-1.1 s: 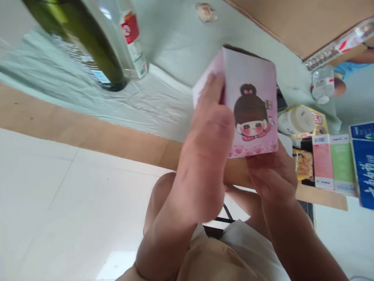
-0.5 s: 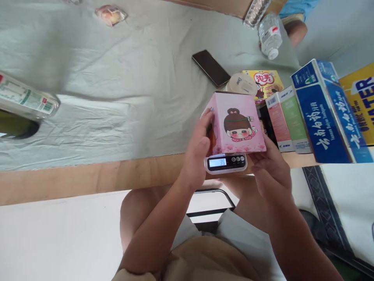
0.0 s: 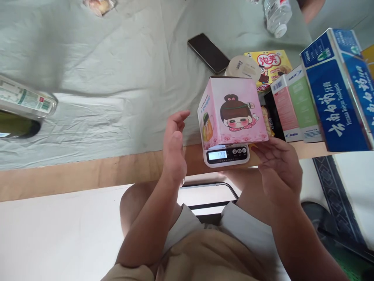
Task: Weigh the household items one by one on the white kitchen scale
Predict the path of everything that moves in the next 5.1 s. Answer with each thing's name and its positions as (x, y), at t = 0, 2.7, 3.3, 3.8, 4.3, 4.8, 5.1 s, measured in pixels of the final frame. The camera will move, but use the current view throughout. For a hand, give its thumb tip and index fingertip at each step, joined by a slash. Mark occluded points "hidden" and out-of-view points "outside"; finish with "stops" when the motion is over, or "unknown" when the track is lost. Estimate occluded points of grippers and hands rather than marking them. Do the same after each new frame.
clear bottle with green neck label: (26, 98) (26, 98) (26, 98) (26, 98) outside (102, 81) (128, 81)
left hand: (179, 128)/(188, 114) (181, 105)/(213, 99) outside/(27, 113) outside outside (43, 134)/(48, 115) (91, 123)/(95, 100)

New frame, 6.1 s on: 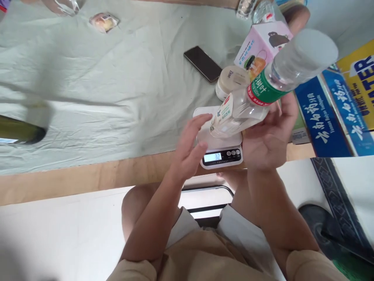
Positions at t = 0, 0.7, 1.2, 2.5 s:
left hand: (206, 148)/(213, 117) (201, 143)/(204, 118) (212, 144)/(206, 105) unknown
right hand: (259, 141)/(279, 96) (262, 137)/(272, 112) (259, 136)/(269, 110) (263, 124)/(272, 98)

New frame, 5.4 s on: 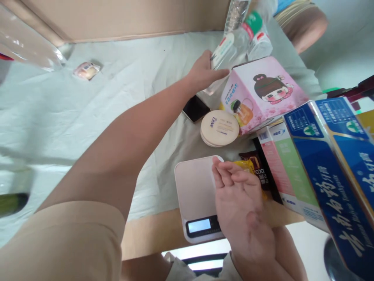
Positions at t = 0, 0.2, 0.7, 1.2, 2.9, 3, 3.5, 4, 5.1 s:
clear bottle with green neck label: (235, 47) (222, 54) (222, 62) (222, 75) stops
dark green pump bottle: (13, 204) (13, 204) (13, 204) (13, 204) (116, 202) (106, 177) (125, 149) (180, 118) (156, 124)
left hand: (227, 74)/(217, 64) (225, 82)/(215, 68) (213, 99)/(211, 76) (42, 269)/(39, 278) outside/(80, 225) (105, 245)/(100, 192) (151, 183)/(130, 151) (201, 150)/(177, 121) (183, 175)/(159, 136)
right hand: (249, 217)/(235, 181) (247, 215)/(233, 181) (248, 205)/(233, 179) (190, 226)/(196, 214) (109, 272)/(99, 223) outside outside unknown

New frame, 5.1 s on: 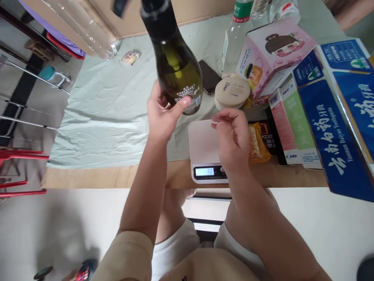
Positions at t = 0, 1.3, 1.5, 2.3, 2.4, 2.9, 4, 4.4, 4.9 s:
dark green pump bottle: (176, 69) (225, 116) (225, 116) (226, 116) (227, 115) (219, 117) (50, 130) (40, 140) (58, 139)
left hand: (191, 99)/(178, 82) (184, 164)/(178, 112) (206, 163)/(196, 115) (212, 162)/(203, 123) (216, 164)/(207, 124) (202, 161)/(201, 126) (57, 177)/(63, 171) (51, 177)/(60, 169) (58, 154)/(64, 149)
right hand: (219, 123)/(219, 116) (245, 153)/(262, 124) (245, 154)/(259, 125) (236, 152)/(251, 124) (234, 152)/(248, 124) (209, 159)/(226, 125) (58, 152)/(47, 130) (55, 155)/(39, 138) (126, 157)/(120, 143)

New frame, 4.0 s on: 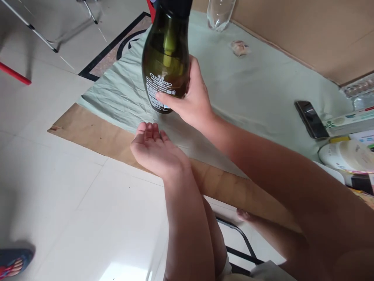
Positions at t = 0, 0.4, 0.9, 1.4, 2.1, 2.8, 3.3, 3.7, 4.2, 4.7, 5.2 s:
clear bottle with green neck label: (349, 121) (349, 121) (349, 121) (349, 121) (349, 121) outside outside outside outside stops
dark green pump bottle: (167, 61) (137, 61) (157, 80) stops
left hand: (140, 131)/(143, 125) (136, 128)/(143, 121) (222, 112)/(228, 110) (351, 154)/(348, 158) (361, 119)/(370, 95) unknown
right hand: (153, 96)/(168, 58) (142, 96)/(140, 59) (327, 172)/(342, 155) outside outside outside outside outside outside outside outside

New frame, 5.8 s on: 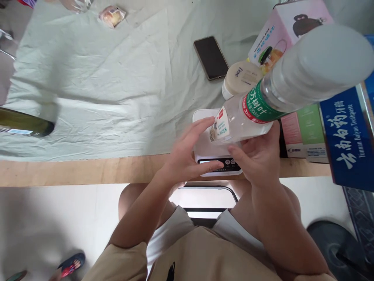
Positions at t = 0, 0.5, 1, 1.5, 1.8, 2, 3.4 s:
clear bottle with green neck label: (254, 111) (252, 110) (170, 125) outside outside outside outside
dark green pump bottle: (25, 123) (25, 123) (25, 123) (25, 123) (25, 123) (25, 123) outside
left hand: (222, 174)/(218, 120) (223, 175)/(220, 122) (143, 160)/(124, 115) outside outside outside outside
right hand: (226, 148)/(254, 113) (217, 144)/(245, 111) (140, 166)/(170, 130) (3, 182)/outside outside outside (32, 138)/(5, 116)

